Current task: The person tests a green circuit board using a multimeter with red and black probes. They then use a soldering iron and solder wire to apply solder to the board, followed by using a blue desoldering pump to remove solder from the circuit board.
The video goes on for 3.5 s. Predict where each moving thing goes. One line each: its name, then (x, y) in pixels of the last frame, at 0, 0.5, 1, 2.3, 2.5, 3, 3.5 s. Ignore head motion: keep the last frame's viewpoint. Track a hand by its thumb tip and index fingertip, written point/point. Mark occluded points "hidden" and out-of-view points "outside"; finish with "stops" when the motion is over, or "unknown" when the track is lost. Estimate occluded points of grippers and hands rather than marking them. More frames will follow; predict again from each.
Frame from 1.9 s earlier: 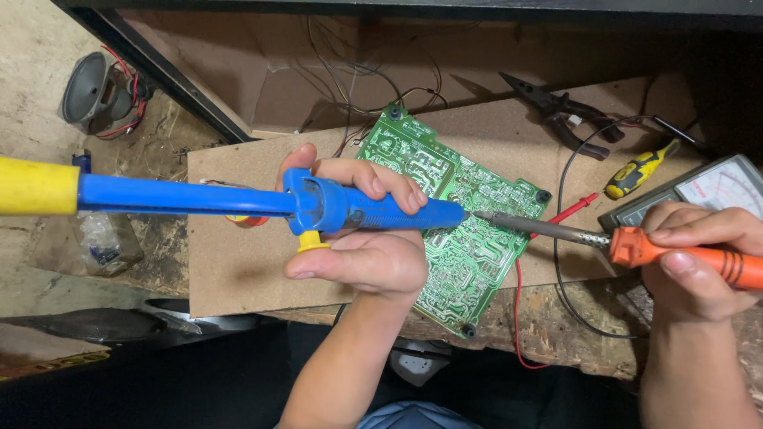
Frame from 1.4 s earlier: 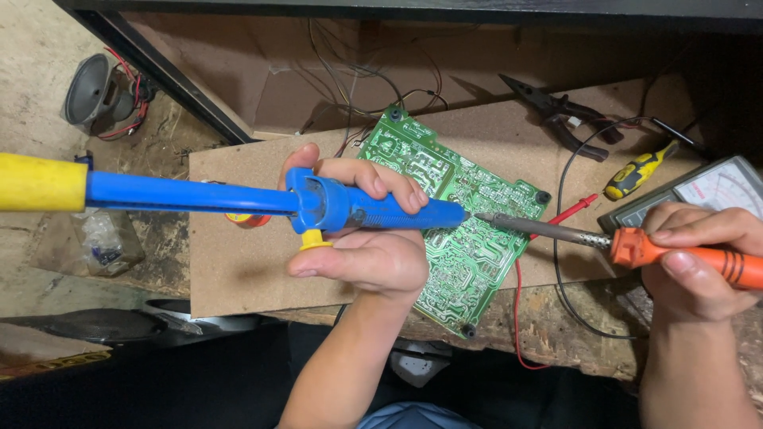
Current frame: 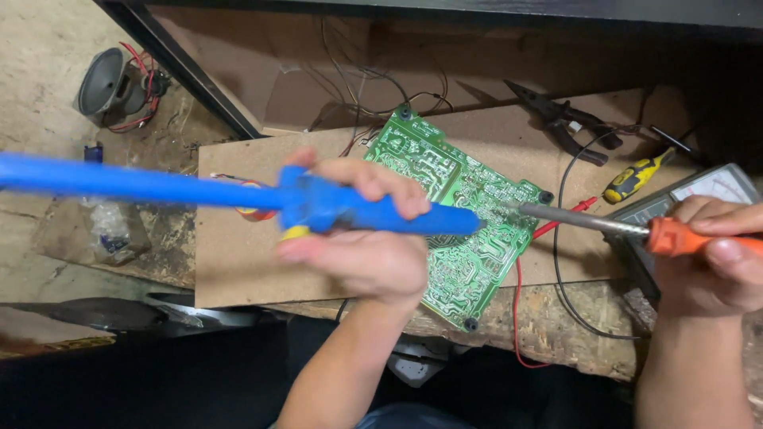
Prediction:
blue desoldering pump with yellow cap: (280, 198) (267, 202) (299, 207) (314, 208) (318, 213) (331, 214) (341, 213)
orange-handled soldering iron: (670, 237) (643, 250) (636, 254) (632, 245) (633, 241) (629, 282) (631, 211)
green circuit board: (446, 200) (446, 200) (428, 213) (436, 207) (436, 215) (447, 230) (447, 227)
left hand: (278, 263)/(316, 162) (319, 232)/(292, 209) (359, 236)/(318, 207) (375, 246)/(331, 213) (376, 251)/(328, 214) (383, 258)/(333, 219) (382, 255)/(336, 219)
right hand: (713, 252)/(698, 233) (676, 264)/(675, 244) (675, 269)/(666, 254) (669, 255)/(659, 241) (677, 247)/(667, 234) (661, 302)/(655, 277) (620, 168)/(625, 185)

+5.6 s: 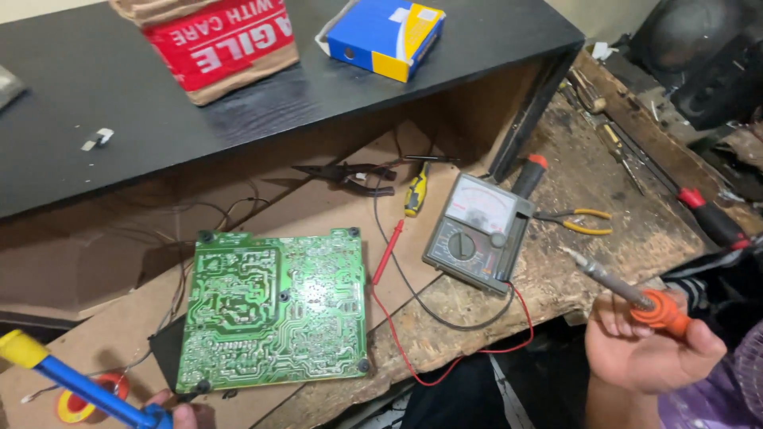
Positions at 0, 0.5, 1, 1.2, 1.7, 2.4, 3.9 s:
blue desoldering pump with yellow cap: hidden (125, 406) (125, 407) (140, 402) (160, 402) (160, 407) (173, 360)
orange-handled soldering iron: (656, 310) (626, 300) (612, 297) (598, 265) (417, 229) (427, 229) (417, 228)
right hand: (699, 329)/(665, 311) (668, 312)/(633, 280) (654, 304)/(617, 286) (660, 283)/(631, 257) (438, 225)/(427, 212) (450, 219)/(440, 214) (430, 220)/(425, 213)

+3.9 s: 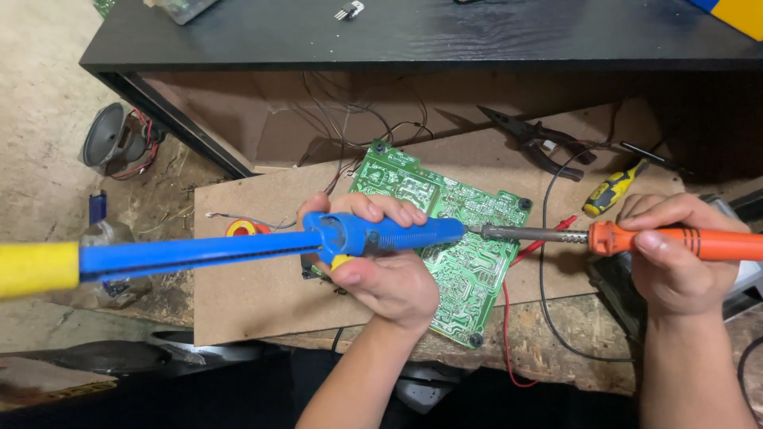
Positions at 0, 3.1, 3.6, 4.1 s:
blue desoldering pump with yellow cap: (308, 242) outside outside hidden
orange-handled soldering iron: (614, 238) outside hidden hidden
right hand: (643, 238)/(635, 225) outside (761, 282)/(757, 246) (739, 238)/(747, 188)

